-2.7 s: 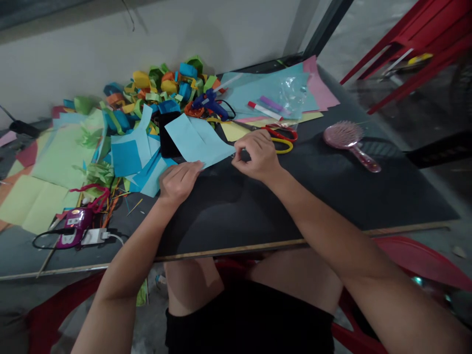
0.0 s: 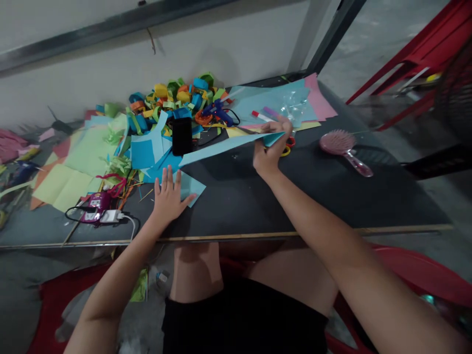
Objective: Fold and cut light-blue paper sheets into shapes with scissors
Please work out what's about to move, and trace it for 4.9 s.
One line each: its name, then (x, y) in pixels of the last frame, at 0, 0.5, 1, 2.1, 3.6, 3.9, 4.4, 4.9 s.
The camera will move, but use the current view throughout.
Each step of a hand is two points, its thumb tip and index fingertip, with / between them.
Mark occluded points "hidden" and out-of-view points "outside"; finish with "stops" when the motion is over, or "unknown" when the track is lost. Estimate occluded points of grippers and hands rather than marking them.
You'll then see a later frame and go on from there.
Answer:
long light-blue paper sheet: (230, 146) (238, 134) (207, 159) (199, 182) (230, 188) (232, 190) (233, 182) (225, 196)
small light-blue paper piece: (186, 189) (189, 182) (190, 177) stops
left hand: (195, 193)/(180, 171) (192, 194)/(187, 168) (194, 148)/(193, 135) (203, 152)/(205, 150) (200, 149)/(199, 155) (202, 149)/(193, 164) (200, 154)/(202, 157) (195, 151)/(201, 159)
right hand: (257, 134)/(274, 112) (265, 134)/(264, 128) (238, 137)/(234, 146) (223, 156)/(224, 161) (230, 153)/(237, 156) (228, 151)/(226, 148) (234, 146)/(230, 138) (237, 147)/(232, 151)

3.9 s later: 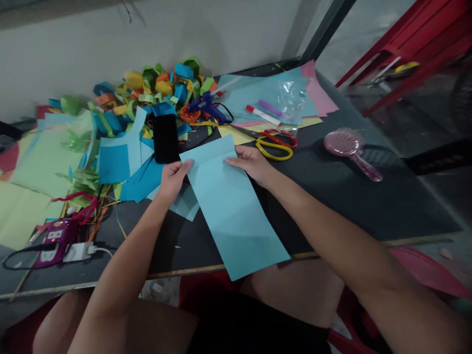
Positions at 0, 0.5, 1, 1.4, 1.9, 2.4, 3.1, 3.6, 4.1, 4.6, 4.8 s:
long light-blue paper sheet: (232, 209) (233, 202) (224, 219) (209, 223) (213, 219) (211, 217) (209, 209) (215, 216) (221, 221) (222, 233) (240, 238)
left hand: (192, 160)/(181, 177) (190, 167)/(193, 169) (183, 162)/(191, 171) (203, 171)/(196, 159) (200, 169)/(199, 168) (198, 171)/(197, 166) (191, 164)/(192, 168) (197, 166)/(194, 164) (195, 167)/(190, 177) (206, 174)/(192, 189) (211, 173)/(201, 190)
right hand: (225, 162)/(221, 157) (234, 158)/(226, 146) (236, 158)/(230, 163) (220, 176)/(221, 173) (222, 172)/(218, 164) (221, 167)/(221, 166) (225, 158)/(224, 164) (223, 163)/(222, 168) (223, 163)/(222, 167) (217, 166)/(217, 160) (210, 179)/(214, 182)

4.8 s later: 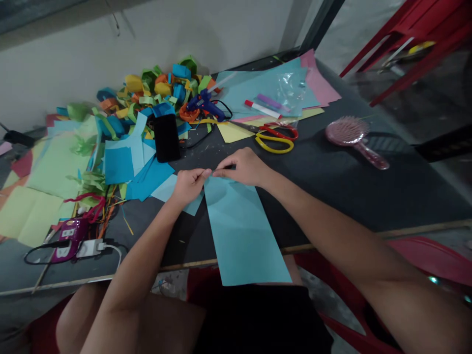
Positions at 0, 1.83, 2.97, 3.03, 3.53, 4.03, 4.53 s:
long light-blue paper sheet: (242, 231) (227, 219) (228, 200) (228, 199) (227, 201) (230, 201) (228, 198)
right hand: (211, 174)/(215, 178) (223, 163)/(220, 166) (228, 142)/(230, 136) (229, 141)/(231, 135) (231, 139)/(232, 137) (232, 137)/(233, 138) (230, 141)/(232, 136)

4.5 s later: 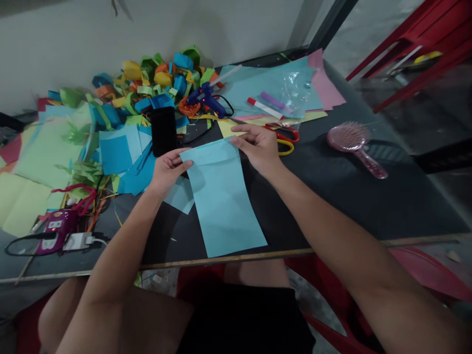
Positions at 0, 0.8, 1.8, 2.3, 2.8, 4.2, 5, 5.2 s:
long light-blue paper sheet: (222, 198) (220, 197) (216, 194) (213, 196) (211, 197) (217, 192) (211, 209) (196, 236)
left hand: (193, 163)/(191, 151) (188, 157)/(189, 147) (187, 154)/(186, 145) stops
right hand: (228, 139)/(230, 134) (225, 144)/(232, 150) (226, 143)/(233, 154) (221, 147)/(230, 154) (218, 151)/(226, 155) (225, 139)/(228, 146) (217, 152)/(219, 152) (206, 170)/(207, 160)

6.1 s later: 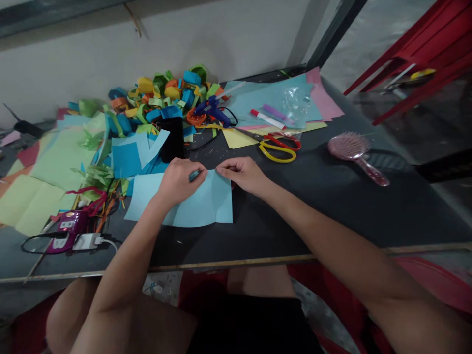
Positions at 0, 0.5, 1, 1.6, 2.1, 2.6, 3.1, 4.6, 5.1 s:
long light-blue paper sheet: (186, 201) (187, 198) (186, 198) (186, 196) (188, 199) (181, 199) (204, 223) (244, 225) (247, 232)
left hand: (206, 171)/(205, 177) (213, 172)/(213, 172) (212, 172)/(213, 174) (214, 171)/(214, 171) (215, 174)/(216, 168) (205, 172)/(208, 169) (214, 169)/(214, 169) (212, 174)/(214, 173) (216, 176)/(219, 176)
right hand: (216, 170)/(214, 174) (217, 171)/(215, 176) (217, 171)/(215, 176) (217, 171)/(217, 175) (225, 175)/(220, 176) (215, 167)/(213, 169) (219, 176)/(218, 172) (235, 169)/(243, 160) (226, 178)/(233, 169)

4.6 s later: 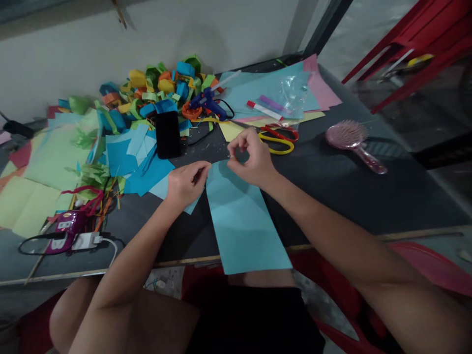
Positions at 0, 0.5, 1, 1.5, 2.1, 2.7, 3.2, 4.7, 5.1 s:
long light-blue paper sheet: (242, 218) (245, 225) (250, 233) (226, 222) (222, 223) (221, 230) (215, 226) (213, 233) (213, 235)
left hand: (209, 168)/(211, 167) (213, 170)/(215, 170) (215, 176)/(217, 176) (206, 167)/(206, 167) (206, 170)/(209, 169) (209, 175)/(212, 174) (207, 172)/(209, 169) (209, 176)/(210, 176) (209, 176)/(208, 177)
right hand: (231, 163)/(239, 153) (222, 172)/(229, 162) (221, 174)/(229, 167) (213, 168)/(220, 159) (217, 171)/(225, 160) (218, 174)/(223, 161) (216, 170)/(217, 163) (219, 176)/(214, 172) (217, 175)/(213, 173)

